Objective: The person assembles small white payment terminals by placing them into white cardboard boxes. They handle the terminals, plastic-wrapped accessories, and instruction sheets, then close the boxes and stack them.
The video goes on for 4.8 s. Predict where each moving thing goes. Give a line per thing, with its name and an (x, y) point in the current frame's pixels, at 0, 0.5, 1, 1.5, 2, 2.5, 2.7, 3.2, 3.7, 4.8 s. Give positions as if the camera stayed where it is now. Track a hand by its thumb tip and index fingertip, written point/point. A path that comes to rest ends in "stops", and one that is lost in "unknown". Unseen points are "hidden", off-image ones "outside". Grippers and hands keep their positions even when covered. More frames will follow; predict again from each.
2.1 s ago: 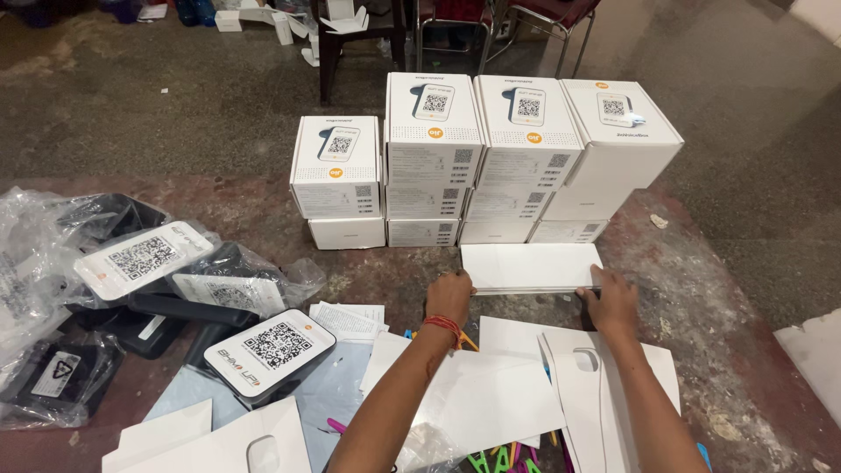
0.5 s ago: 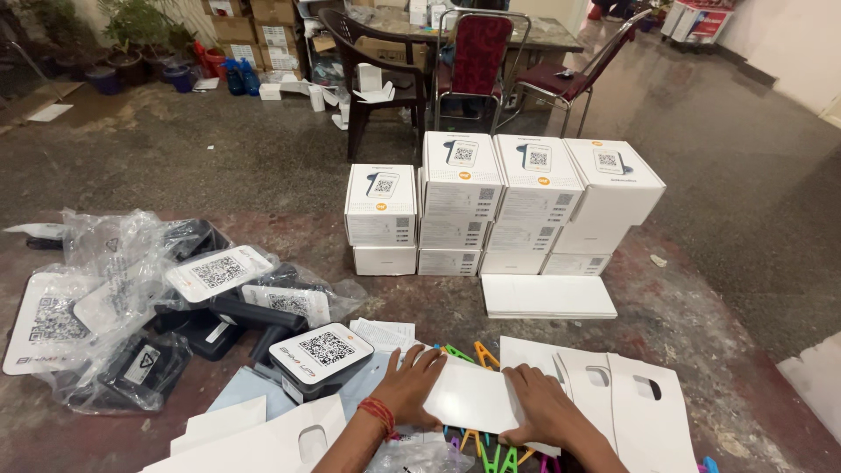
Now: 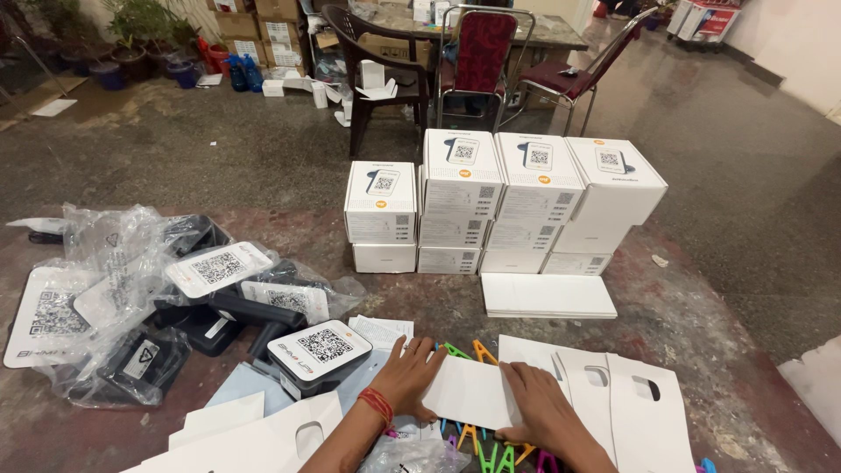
plain white cardboard strip: (470, 392) (470, 367) (481, 377) (488, 378) (548, 304) (550, 298) (551, 296) (553, 295) (553, 295) hidden
plain white cardboard strip: (481, 413) (481, 413) (481, 413) (481, 413) (481, 413) (481, 413) (481, 413) (486, 404) (469, 398) (545, 304)
left hand: (428, 423)/(440, 348) (435, 390)/(438, 327) (431, 375)/(430, 346) (426, 383)/(412, 351) (506, 318)/(473, 280) (503, 320)/(484, 296) (501, 320)/(482, 293) (459, 405)/(460, 334) (427, 438)/(432, 354) (495, 333)/(468, 265)
right hand: (502, 438)/(502, 362) (500, 396)/(502, 334) (522, 389)/(527, 349) (551, 386)/(573, 367) (598, 310)/(633, 287) (600, 322)/(610, 303) (599, 321)/(609, 302) (516, 413)/(524, 339) (508, 446)/(504, 365) (591, 334)/(618, 275)

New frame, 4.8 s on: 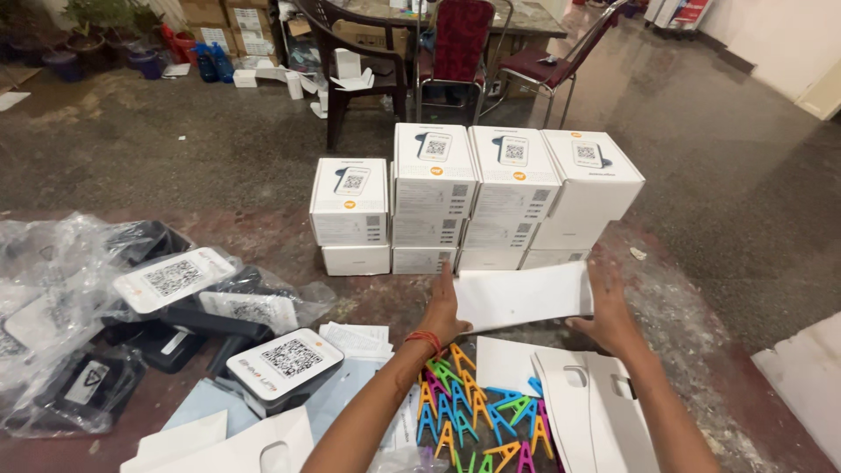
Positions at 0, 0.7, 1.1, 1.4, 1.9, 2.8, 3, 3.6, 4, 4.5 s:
plain white cardboard strip: (509, 363) (509, 363) (509, 363) (509, 363) (509, 363) (509, 363) (509, 363) (526, 365) (531, 350) (514, 351)
left hand: (472, 327)/(442, 259) (478, 315)/(457, 279) (473, 309)/(458, 275) (474, 314)/(460, 277) (470, 315)/(457, 277) (484, 324)/(461, 282) (493, 362)/(482, 314) (495, 378)/(500, 332) (461, 337)/(470, 321) (436, 350)/(446, 334)
right hand: (568, 325)/(593, 265) (576, 315)/(595, 295) (581, 313)/(594, 293) (578, 311)/(594, 297) (580, 316)/(590, 296) (573, 326)/(599, 300) (574, 347)/(588, 325) (571, 369)/(584, 343) (590, 346)/(589, 330) (578, 347)/(573, 331)

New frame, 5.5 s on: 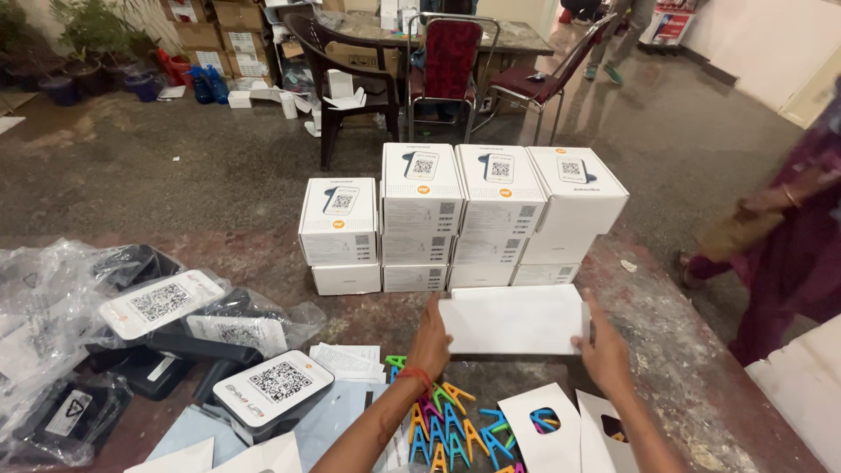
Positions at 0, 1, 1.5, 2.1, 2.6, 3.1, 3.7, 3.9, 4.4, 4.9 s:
plain white cardboard strip: (511, 326) (519, 303) (519, 302) (517, 302) (517, 311) stops
white cardboard insert with cutouts: (548, 443) (548, 443) (548, 443) (548, 443) (548, 443) (548, 443) (548, 443) (548, 443) outside (496, 398)
white cardboard insert with cutouts: (607, 444) (607, 444) (607, 444) (607, 444) (607, 444) outside (644, 467) (653, 463) (650, 464) (599, 429)
left hand: (448, 338)/(435, 290) (466, 336)/(454, 307) (465, 333)/(451, 309) (459, 335)/(449, 311) (461, 370)/(449, 330) (457, 411)/(448, 372) (466, 412)/(455, 371) (521, 428)/(503, 374) (526, 418)/(519, 387) (424, 348)/(427, 336)
right hand: (572, 339)/(589, 292) (577, 328)/(582, 305) (575, 327)/(584, 304) (572, 328)/(584, 307) (562, 374)/(592, 331) (569, 469)/(602, 404) (632, 394)/(661, 374) (650, 392)/(673, 375) (648, 407)/(666, 386) (580, 413)/(600, 377)

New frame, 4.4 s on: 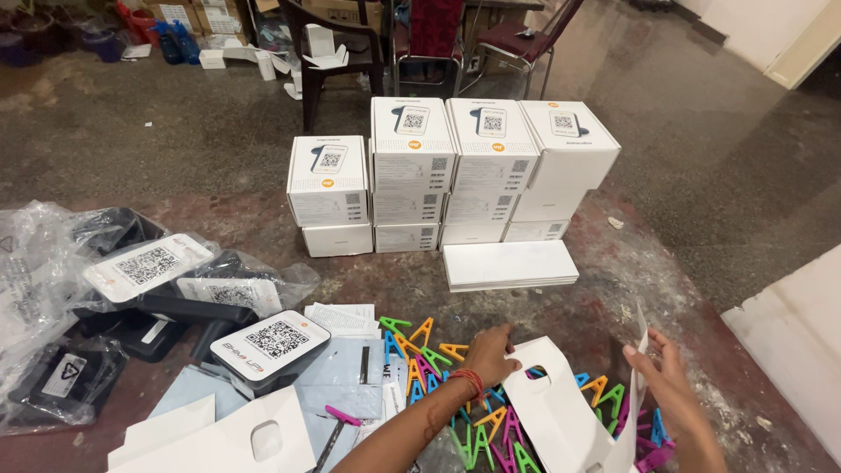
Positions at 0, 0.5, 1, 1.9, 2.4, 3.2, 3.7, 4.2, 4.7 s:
white cardboard insert with cutouts: (555, 413) (491, 344) (395, 252) (522, 317) (516, 316) (497, 326) stops
white cardboard insert with cutouts: hidden (552, 418) (552, 418) (552, 418) (552, 418) (561, 421) (535, 311) (513, 311) (509, 312)
white cardboard insert with cutouts: (631, 401) (586, 371) (462, 420) (467, 425) stops
left hand: (518, 364)/(510, 337) (418, 303)/(421, 291) (357, 262)/(356, 246) (474, 354)/(452, 310) (473, 351)/(460, 314) (472, 351)/(473, 323) (455, 323)/(452, 300) (476, 355)/(451, 305) (477, 354)/(455, 308)
right hand: (632, 348)/(648, 330) (569, 354)/(588, 323) (438, 401)/(468, 337) (574, 326)/(582, 313) (564, 321)/(588, 304) (560, 357)/(560, 344) (589, 338)/(600, 324) (571, 328)/(591, 310) (561, 335)/(579, 308)

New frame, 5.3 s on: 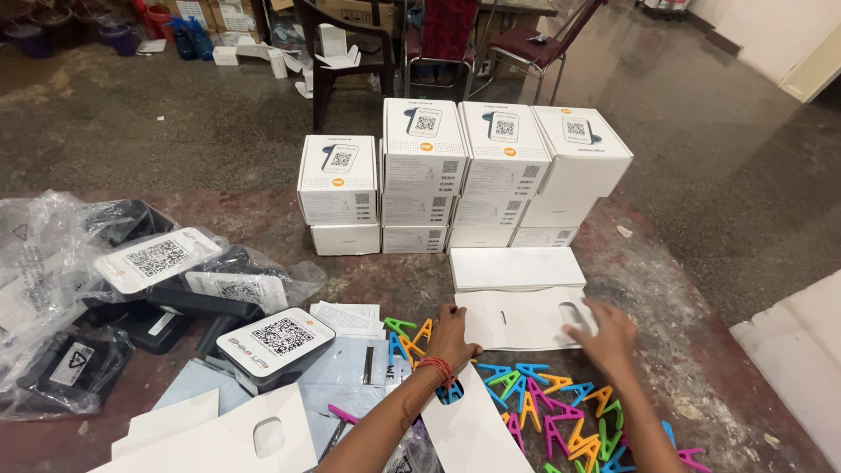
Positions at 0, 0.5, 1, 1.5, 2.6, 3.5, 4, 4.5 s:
white cardboard insert with cutouts: (522, 318) (528, 317) (582, 317) (556, 340) (528, 326) (523, 320) (532, 318) (532, 318)
white cardboard insert with cutouts: (473, 427) (473, 427) (473, 427) (473, 427) (473, 427) (473, 427) (465, 422) (492, 355)
left hand: (482, 351)/(461, 309) (483, 357)/(461, 305) (479, 356)/(457, 304) (441, 284)/(471, 294) (484, 352)/(463, 308) (484, 359)/(468, 308) (446, 371)/(443, 340) (443, 317)/(439, 290)
right hand: (566, 329)/(585, 299) (514, 350)/(503, 330) (630, 298)/(610, 306) (623, 287)/(600, 321) (584, 310)/(601, 295) (584, 355)/(580, 309) (538, 350)/(546, 315) (560, 337)/(552, 328)

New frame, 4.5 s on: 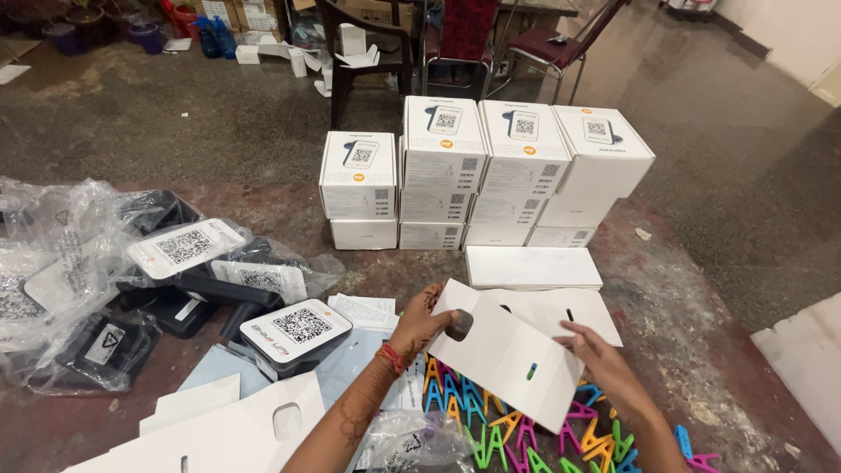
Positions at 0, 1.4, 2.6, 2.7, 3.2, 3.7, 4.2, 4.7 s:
white cardboard insert with cutouts: (506, 352) (542, 319) (528, 336) stops
white cardboard insert with cutouts: (217, 435) (217, 435) outside outside (173, 470) (288, 413) (442, 286) (548, 309)
left hand: (457, 313)/(454, 287) (495, 357)/(476, 303) (321, 417)/(319, 386) (291, 447)/(289, 386) outside/(313, 385) (374, 383)/(362, 269) (407, 245)/(365, 218) (462, 307)/(459, 300)
right hand: (574, 336)/(565, 327) (585, 354)/(599, 321) (404, 384)/(398, 334) (380, 394)/(373, 343) (370, 402)/(363, 350) (392, 420)/(392, 342) (507, 334)/(503, 326) (625, 310)/(626, 301)

